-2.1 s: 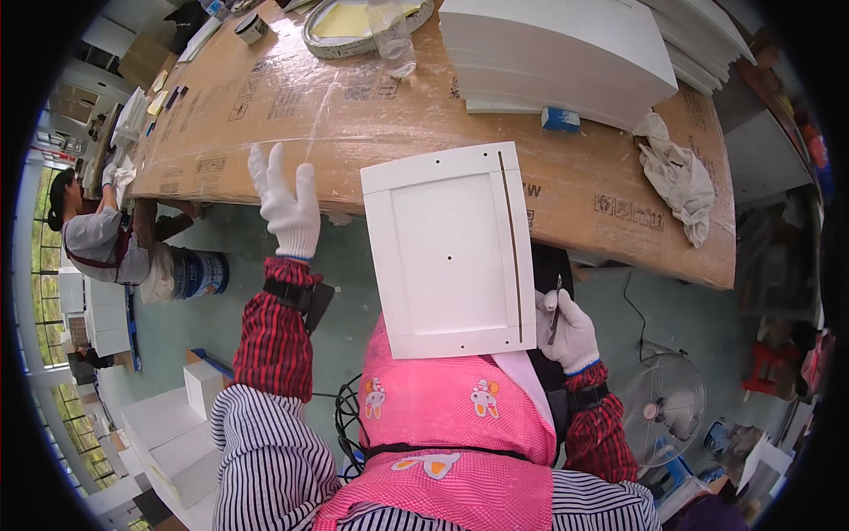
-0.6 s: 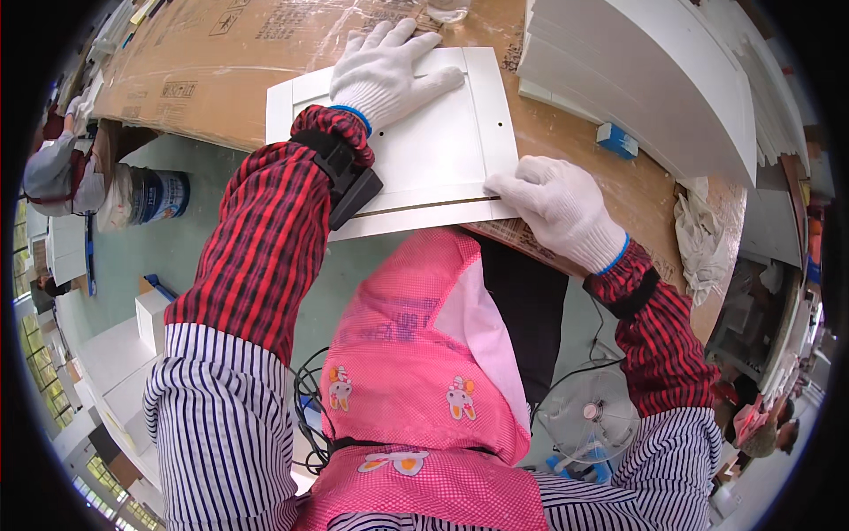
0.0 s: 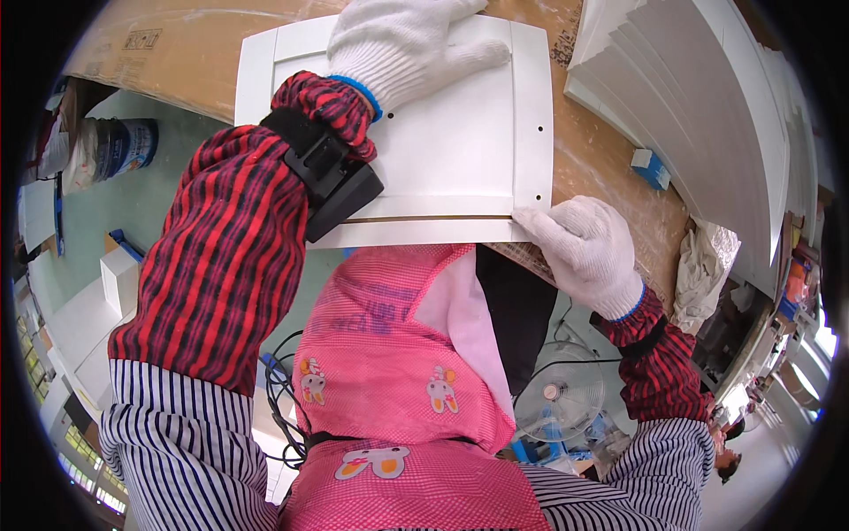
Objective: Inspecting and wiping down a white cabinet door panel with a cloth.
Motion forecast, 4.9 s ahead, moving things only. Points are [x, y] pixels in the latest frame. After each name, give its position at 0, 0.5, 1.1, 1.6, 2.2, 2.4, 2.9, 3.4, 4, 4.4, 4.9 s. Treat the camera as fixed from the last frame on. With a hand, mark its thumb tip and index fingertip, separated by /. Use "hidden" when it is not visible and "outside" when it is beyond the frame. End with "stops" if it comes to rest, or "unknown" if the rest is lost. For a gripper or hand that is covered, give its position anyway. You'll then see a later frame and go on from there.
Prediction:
white cabinet door panel: [393, 119] [396, 121] [390, 120] [384, 119] [394, 111] [402, 110] [399, 111] [401, 117] [458, 275] [463, 306] [458, 303]
small thin metal blade: hidden hidden hidden [536, 137] hidden hidden hidden [511, 178] [569, 239] hidden hidden
right hand: [542, 242]/[517, 221] [547, 245]/[518, 219] [514, 307]/[486, 288] [543, 157]/[532, 136] [523, 278]/[510, 257] [511, 205]/[516, 169] [511, 211]/[516, 166] [511, 194]/[517, 168] [568, 253]/[571, 239] [571, 252]/[572, 231] [524, 322]/[528, 306]

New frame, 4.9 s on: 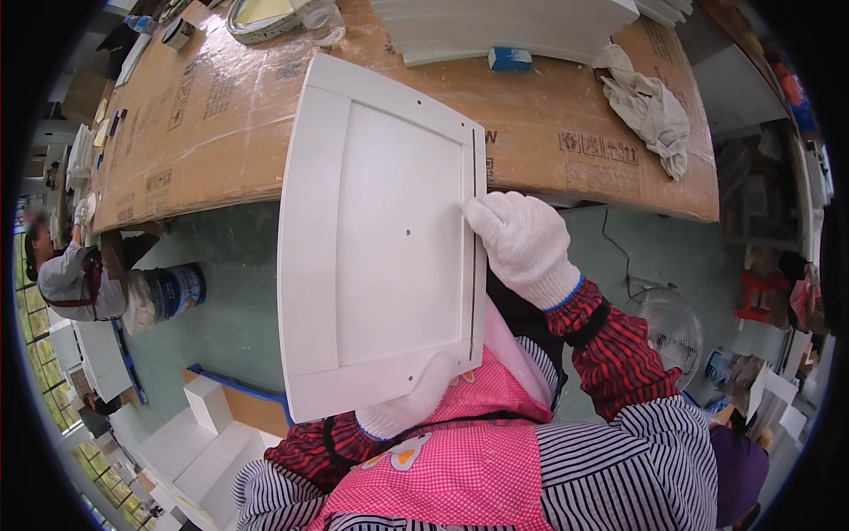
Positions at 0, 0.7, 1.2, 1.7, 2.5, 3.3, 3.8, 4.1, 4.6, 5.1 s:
white cabinet door panel: [405, 232] [379, 233] [381, 228] [384, 222] [432, 237] [447, 239] [463, 239] [458, 237] [459, 232] [443, 245]
small thin metal blade: hidden hidden hidden hidden hidden [491, 146] [485, 170] [482, 148] [485, 152] [487, 156]
left hand: [448, 359]/[456, 355] [416, 363]/[416, 338] [421, 363]/[428, 353] [418, 353]/[425, 341] [454, 363]/[452, 347] [460, 362]/[460, 343] [461, 368]/[460, 348] [460, 369]/[461, 354] [463, 356]/[466, 338] [463, 358]/[471, 336]
right hand: [483, 231]/[472, 212] [476, 157]/[464, 140] [462, 229]/[461, 227] [471, 349]/[454, 342] [496, 151]/[484, 135] [505, 156]/[498, 144] [504, 180]/[492, 168] [497, 153]/[492, 142] [500, 161]/[491, 148] [498, 163]/[489, 147]

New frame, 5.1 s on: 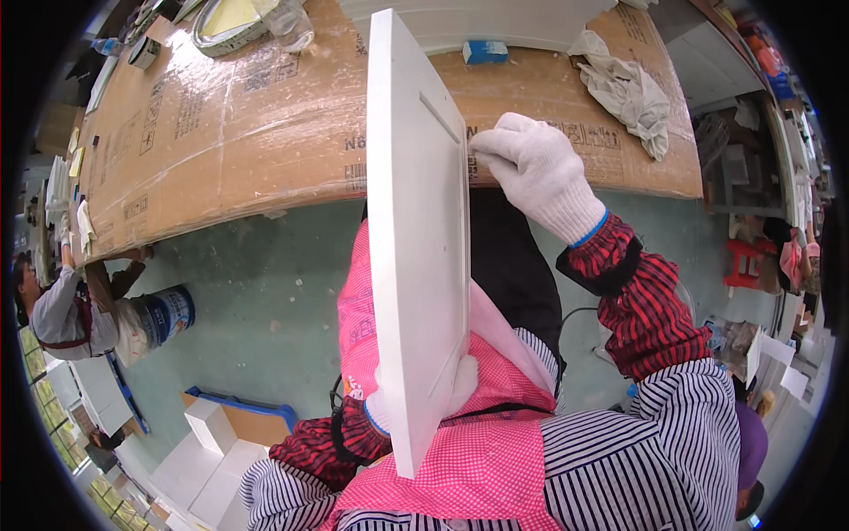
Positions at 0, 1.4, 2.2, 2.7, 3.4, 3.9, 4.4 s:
white cabinet door panel: [432, 246] [438, 249] [437, 248] [426, 255] [423, 255] [423, 255] [419, 261]
left hand: [465, 357]/[470, 335] [474, 363]/[472, 344] [458, 367]/[460, 351] [451, 370]/[456, 346] [449, 363]/[446, 342] [458, 360]/[457, 342] [442, 358]/[436, 330]
right hand: [482, 158]/[472, 143] [485, 167]/[473, 154] [476, 147]/[473, 139] [475, 152]/[469, 149] [471, 159]/[467, 152] [473, 161]/[468, 157] [471, 194]/[469, 187]

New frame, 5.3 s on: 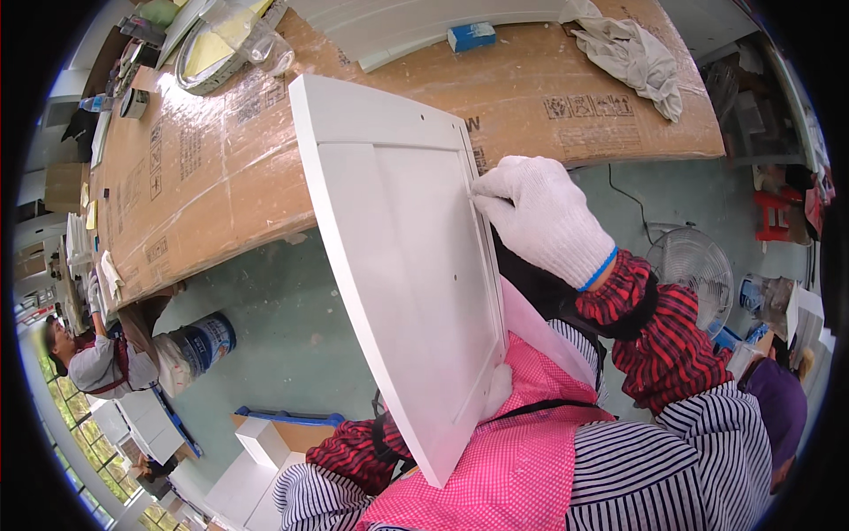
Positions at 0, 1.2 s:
right hand: [481, 200]/[481, 195] [488, 217]/[487, 210]

